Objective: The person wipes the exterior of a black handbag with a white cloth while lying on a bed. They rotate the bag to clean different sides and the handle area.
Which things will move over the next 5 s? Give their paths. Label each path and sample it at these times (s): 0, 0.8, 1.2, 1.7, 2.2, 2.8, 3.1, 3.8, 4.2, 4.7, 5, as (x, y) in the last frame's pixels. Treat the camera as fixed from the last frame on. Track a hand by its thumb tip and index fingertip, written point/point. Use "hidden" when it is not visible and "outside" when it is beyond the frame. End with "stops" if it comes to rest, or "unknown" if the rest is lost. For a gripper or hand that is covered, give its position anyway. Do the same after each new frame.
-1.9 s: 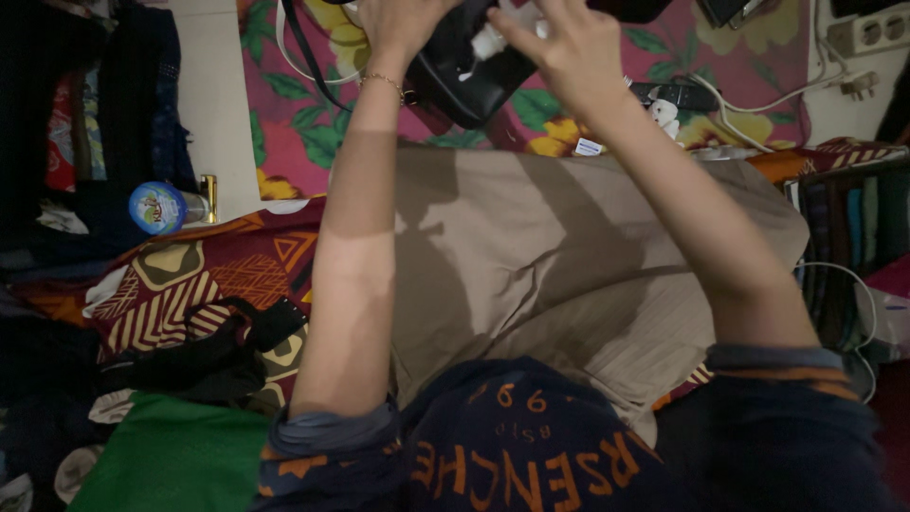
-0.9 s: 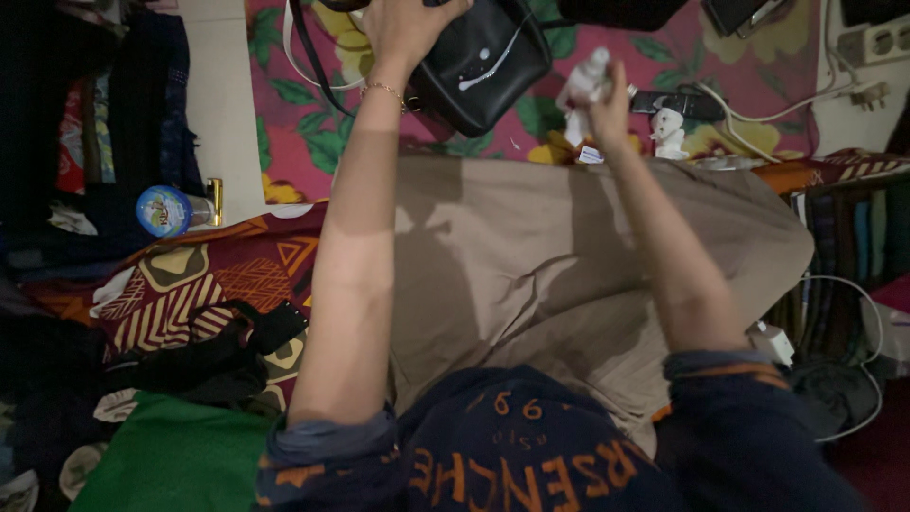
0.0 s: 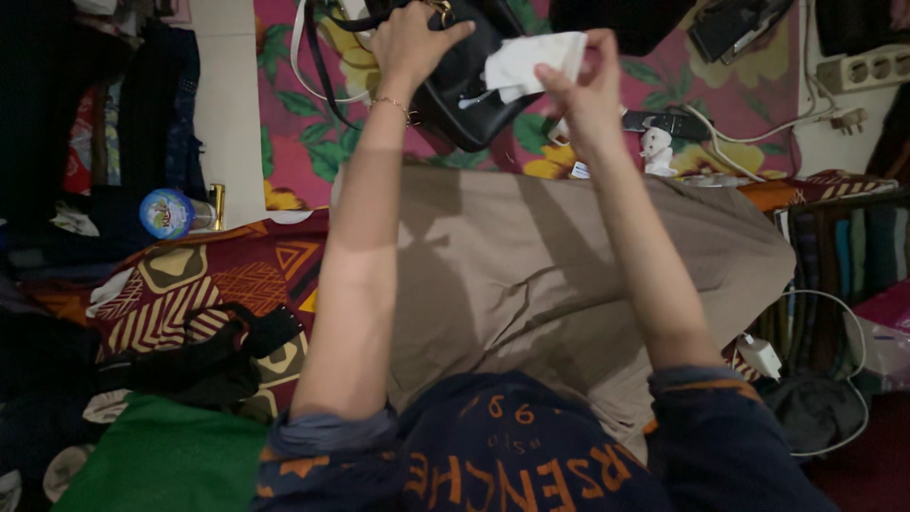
white wiping cloth: (532, 63) (546, 106) (567, 95) (527, 88) (530, 37) (500, 54) (481, 95) (468, 98) (505, 62) (493, 19) (518, 49)
left hand: (471, 29)/(439, 22) (472, 32)/(445, 28) (474, 32)/(446, 24) (474, 35)/(441, 39) (476, 34)/(444, 36) (477, 26)/(450, 11) (473, 29)/(444, 15) (464, 21)/(432, 16) (469, 28)/(439, 23) (464, 13)/(441, 7) (455, 13)/(431, 3)
right hand: (545, 69)/(578, 47) (576, 87)/(564, 65) (601, 79)/(600, 53) (538, 78)/(541, 73) (553, 55)/(551, 18) (485, 96)/(494, 51) (477, 140)/(472, 110) (470, 134)/(477, 123) (502, 102)/(514, 95) (493, 39)/(502, 20) (514, 80)/(526, 66)

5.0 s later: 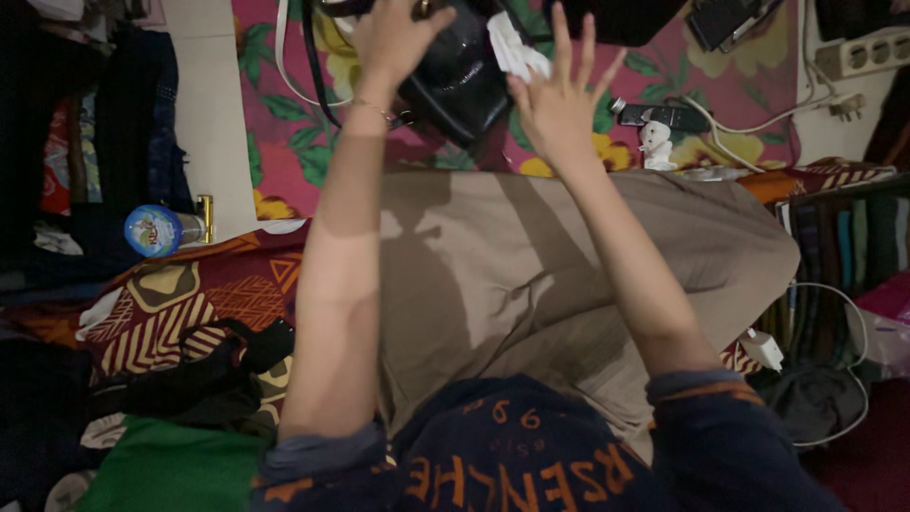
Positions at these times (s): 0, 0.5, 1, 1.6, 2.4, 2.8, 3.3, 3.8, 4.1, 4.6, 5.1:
black leather handbag: (455, 71) (453, 73) (456, 77) (453, 77) (455, 72) (466, 64) (473, 53) (471, 56) (460, 69) (467, 79) (459, 64)
white wiping cloth: (516, 50) (476, 7) (462, 6) (478, 28) (475, 15) (533, 65) (471, 75) (502, 105) (512, 53) (448, 67) (483, 121)
left hand: (450, 13)/(425, 3) (460, 22)/(435, 14) (458, 38)/(443, 17) (449, 17)/(429, 12) (447, 8)/(434, 13) outside outside outside/(433, 1) outside (456, 13)/(445, 19) (444, 4)/(426, 24)
right hand: (512, 82)/(524, 66) (480, 29)/(490, 22) (472, 41)/(476, 21) (478, 61)/(482, 37) (481, 46)/(484, 27) (532, 98)/(542, 81) (484, 107)/(491, 92) (513, 126)/(527, 124) (519, 83)/(530, 78) (450, 89)/(459, 83) (487, 144)/(484, 127)

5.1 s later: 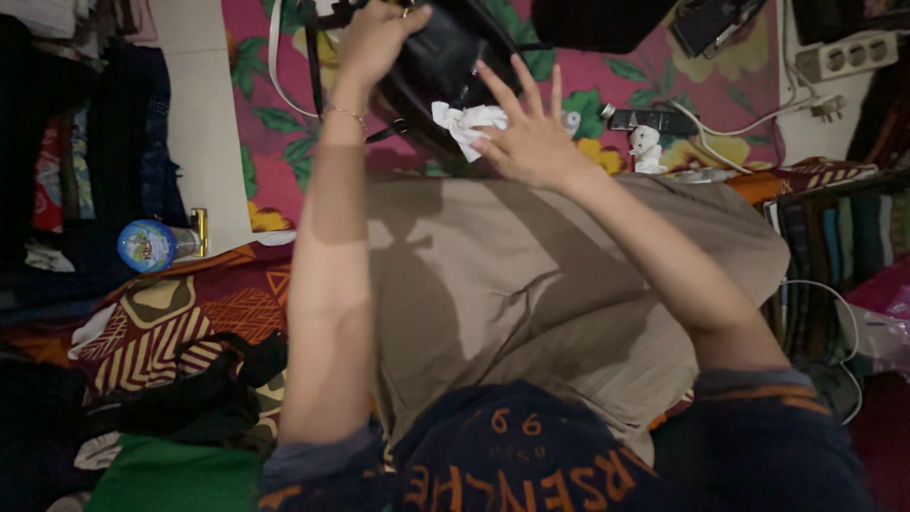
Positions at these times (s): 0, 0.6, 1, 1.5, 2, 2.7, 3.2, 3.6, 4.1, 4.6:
white wiping cloth: (466, 125) (438, 93) (504, 121) (512, 53) (532, 47) (524, 56) (504, 84) (504, 89) (495, 87) (421, 78)
left hand: (424, 14)/(407, 35) (429, 10)/(412, 21) (426, 12)/(414, 27) (429, 16)/(416, 30) (431, 15)/(416, 34) (435, 19)/(422, 37) (434, 18)/(419, 38) (435, 19)/(423, 39) stops
right hand: (472, 147)/(468, 131) (440, 116)/(448, 112) (533, 115)/(519, 100) (529, 69)/(524, 44) (563, 89)/(518, 56) (527, 80)/(518, 81) (513, 91)/(506, 78) (514, 98)/(515, 63) (533, 94)/(515, 80) (434, 82)/(427, 66)

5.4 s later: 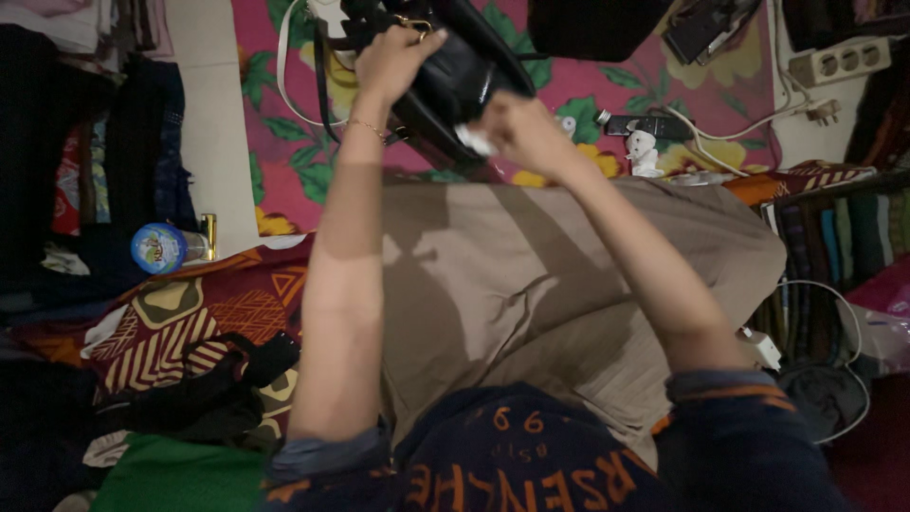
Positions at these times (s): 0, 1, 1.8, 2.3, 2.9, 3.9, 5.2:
black leather handbag: (455, 82) (462, 64) (454, 83) (460, 78) (462, 89) (449, 100) (376, 103)
white wiping cloth: (476, 138) (425, 78) (500, 151) (418, 89) (477, 146) (486, 69) (456, 86)
left hand: (444, 37)/(426, 55) (436, 31)/(420, 55) (438, 38)/(420, 54) (434, 36)/(419, 59) (443, 42)/(423, 57) (419, 112)/(408, 27) (380, 121)/(373, 113)
right hand: (488, 138)/(473, 126) (428, 113)/(414, 86) (519, 165)/(506, 127) (440, 117)/(411, 82) (497, 173)/(487, 147) (505, 79)/(509, 60) (475, 140)/(451, 101)

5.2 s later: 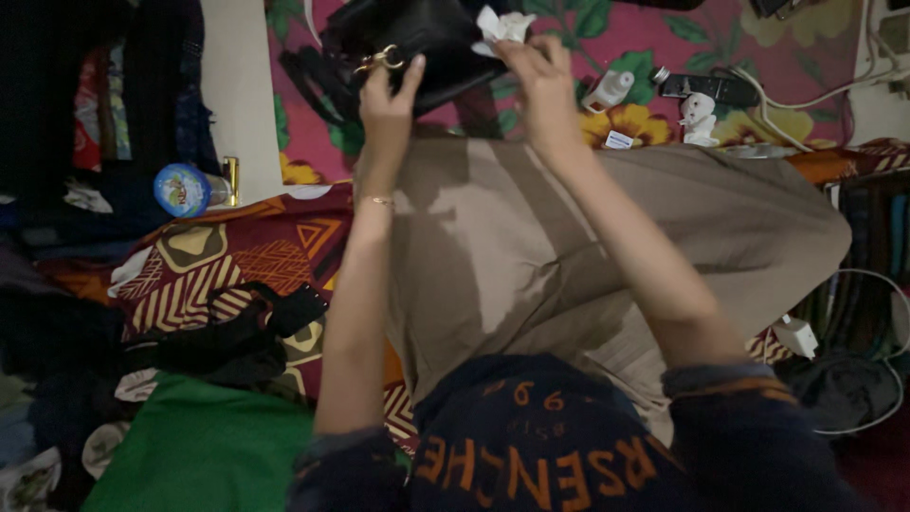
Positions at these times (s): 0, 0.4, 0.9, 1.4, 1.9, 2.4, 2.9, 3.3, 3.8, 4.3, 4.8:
black leather handbag: (412, 46) (389, 63) (422, 58) (432, 57) (421, 65) (426, 54) stops
white wiping cloth: (502, 28) (417, 79) (484, 62) (454, 93) (467, 51) (453, 87) (469, 39) (425, 57) (435, 39) (408, 66) (402, 71)
left hand: (416, 65)/(409, 57) (395, 92)/(369, 98) (421, 102)/(422, 86) (434, 93)/(411, 106) (433, 99)/(411, 95) (436, 112)/(427, 99) (414, 111)/(427, 84) (412, 108)/(425, 80) (415, 84)/(404, 78) (429, 98)/(410, 90) (425, 99)/(410, 83)
right hand: (517, 92)/(495, 45) (435, 119)/(416, 94) (479, 114)/(477, 82) (469, 136)/(457, 108) (504, 64)/(494, 37) (471, 86)/(459, 59) (477, 55)/(470, 32) (437, 56)/(431, 41) (450, 56)/(437, 33) (436, 80)/(409, 63) (433, 90)/(407, 68)

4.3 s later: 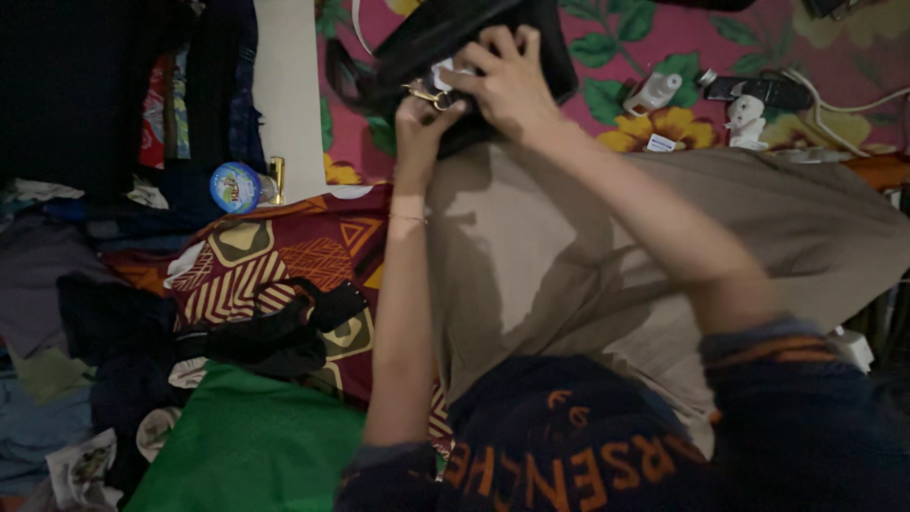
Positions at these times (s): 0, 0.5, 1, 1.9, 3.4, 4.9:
white wiping cloth: (445, 74) (439, 78) (451, 65) (494, 41) (487, 23) (508, 25)
left hand: (463, 105)/(444, 97) (459, 106)/(445, 91) (461, 102)/(443, 85) (447, 90)/(434, 79) (430, 85)/(422, 98) (433, 91)/(427, 98)
right hand: (472, 86)/(447, 71) (468, 97)/(444, 75) (470, 87)/(452, 64) (499, 68)/(488, 40) (492, 50)/(483, 24) (520, 43)/(508, 25)

